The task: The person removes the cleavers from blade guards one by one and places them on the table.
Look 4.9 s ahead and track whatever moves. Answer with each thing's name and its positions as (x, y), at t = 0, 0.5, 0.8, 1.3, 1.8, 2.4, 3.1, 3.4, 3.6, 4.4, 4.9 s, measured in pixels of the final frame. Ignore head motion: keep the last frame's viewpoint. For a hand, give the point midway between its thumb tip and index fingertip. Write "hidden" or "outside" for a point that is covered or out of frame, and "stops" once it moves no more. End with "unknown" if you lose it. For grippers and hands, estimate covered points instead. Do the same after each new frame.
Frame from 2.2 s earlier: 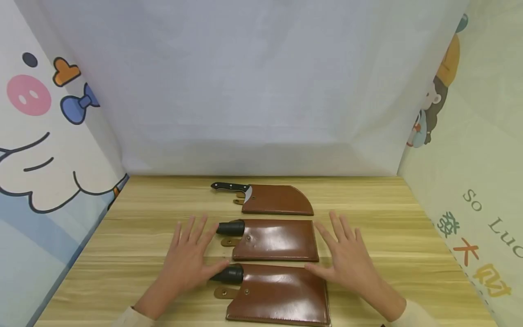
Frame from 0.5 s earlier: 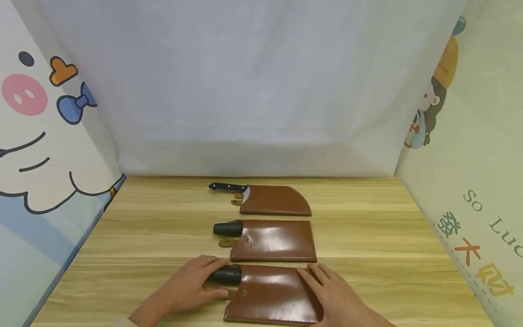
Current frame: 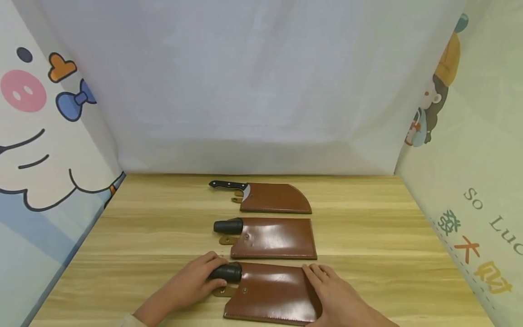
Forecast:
black cleaver: (230, 272) (230, 274) (230, 272) (225, 267) (224, 268) (224, 269) (226, 275) (224, 276) (222, 277) (213, 276) (212, 274)
rectangular brown leather sheath: (276, 292) (276, 293) (276, 290) (274, 287) (274, 287) (275, 287) (282, 287) (286, 286) (289, 286) (298, 285) (308, 285)
left hand: (228, 268) (228, 267) (227, 265) (229, 264) (229, 265) (226, 265) (216, 260) (209, 259) (206, 259) (192, 257) (184, 255)
right hand: (296, 287) (298, 285) (299, 283) (300, 279) (300, 281) (301, 281) (305, 280) (309, 278) (312, 279) (321, 278) (330, 278)

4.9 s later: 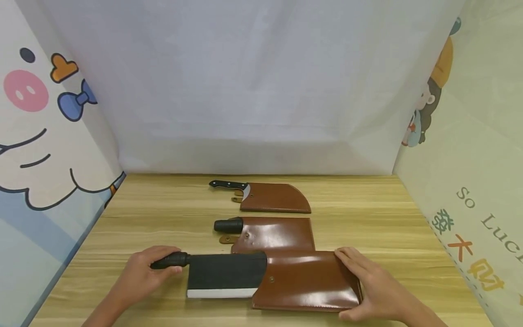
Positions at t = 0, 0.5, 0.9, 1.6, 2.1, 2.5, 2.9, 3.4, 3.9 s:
black cleaver: (213, 272) (204, 273) (200, 278) (202, 282) stops
rectangular brown leather sheath: (307, 282) (317, 278) (322, 282) (322, 287) stops
left hand: (185, 254) (174, 256) (171, 259) (174, 265) (176, 266) (179, 252) (198, 228) (223, 218) (232, 220)
right hand: (328, 275) (339, 274) (343, 276) (341, 281) (338, 282) (334, 270) (324, 251) (305, 234) (294, 233)

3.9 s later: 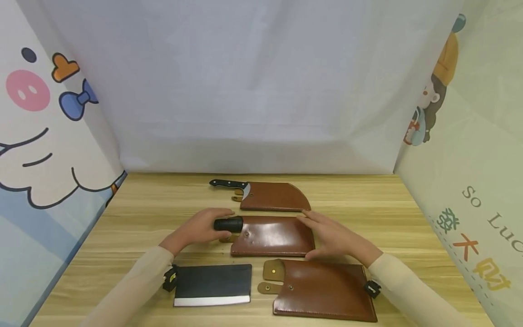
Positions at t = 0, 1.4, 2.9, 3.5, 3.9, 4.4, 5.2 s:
rectangular brown leather sheath: (274, 236) (274, 233) (274, 229) (276, 231) (278, 232) (283, 231) (290, 231)
left hand: (232, 219) (233, 217) (232, 216) (230, 216) (229, 215) (223, 215) (215, 212)
right hand: (295, 232) (294, 229) (298, 226) (300, 228) (302, 228) (306, 227) (312, 226)

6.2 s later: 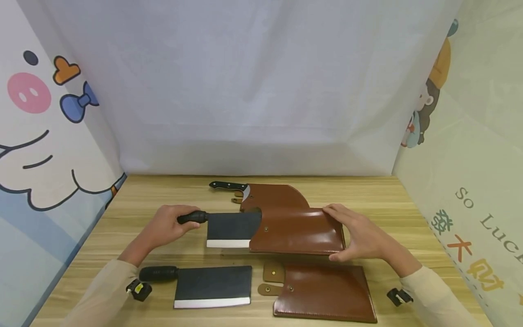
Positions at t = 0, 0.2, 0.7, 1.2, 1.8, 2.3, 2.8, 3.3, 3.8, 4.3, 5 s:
black cleaver: (223, 227) (222, 227) (221, 226) (213, 224) (210, 234) (211, 237) stops
rectangular brown leather sheath: (297, 231) (300, 231) (306, 230) (311, 230) (312, 232) (311, 235) (310, 237) stops
left hand: (201, 214) (199, 214) (193, 213) (183, 213) (181, 220) (183, 224) (183, 226) (188, 217) (204, 194) (216, 183) (224, 183)
right hand: (319, 228) (320, 228) (327, 228) (332, 228) (331, 229) (329, 230) (329, 233) (328, 227) (311, 208) (296, 197) (285, 199)

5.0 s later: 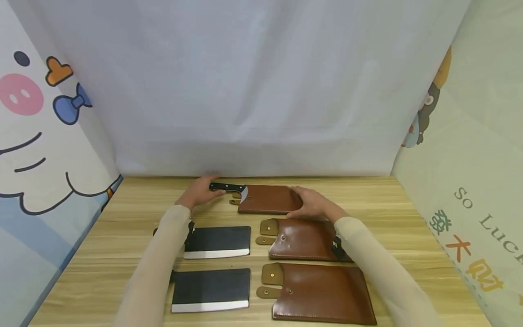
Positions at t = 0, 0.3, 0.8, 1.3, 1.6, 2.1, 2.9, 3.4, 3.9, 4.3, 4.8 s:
curved brown leather sheath: (272, 200) (272, 199) (274, 199) (273, 198) (274, 198) (277, 200) (279, 197) (281, 198) (284, 197) stops
left hand: (221, 182) (224, 184) (222, 187) (221, 185) (220, 185) (222, 188) (224, 187) (221, 189) (215, 189) (213, 189) (211, 189)
right hand: (284, 198) (282, 198) (283, 198) (285, 197) (286, 197) (289, 199) (293, 196) (294, 197) (297, 197) stops

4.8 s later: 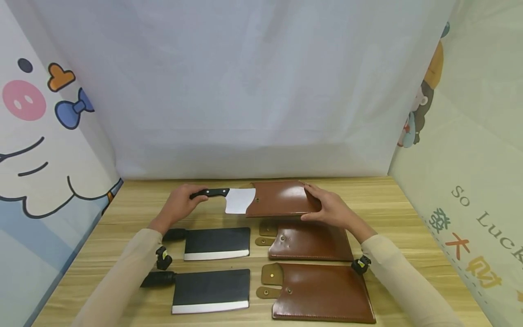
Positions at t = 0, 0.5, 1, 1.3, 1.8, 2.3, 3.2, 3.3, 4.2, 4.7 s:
silver cleaver with riveted handle: (233, 198) (232, 197) (229, 198) (228, 199) (227, 199) (224, 197) (212, 202) (212, 202) (212, 209) (212, 210)
curved brown leather sheath: (284, 199) (287, 198) (290, 198) (292, 199) (295, 199) (297, 200) stops
left hand: (209, 191) (205, 190) (199, 191) (197, 190) (192, 190) (188, 189) (176, 193) (175, 193) (178, 199) (178, 204)
right hand: (297, 199) (300, 198) (303, 198) (305, 199) (308, 200) unknown

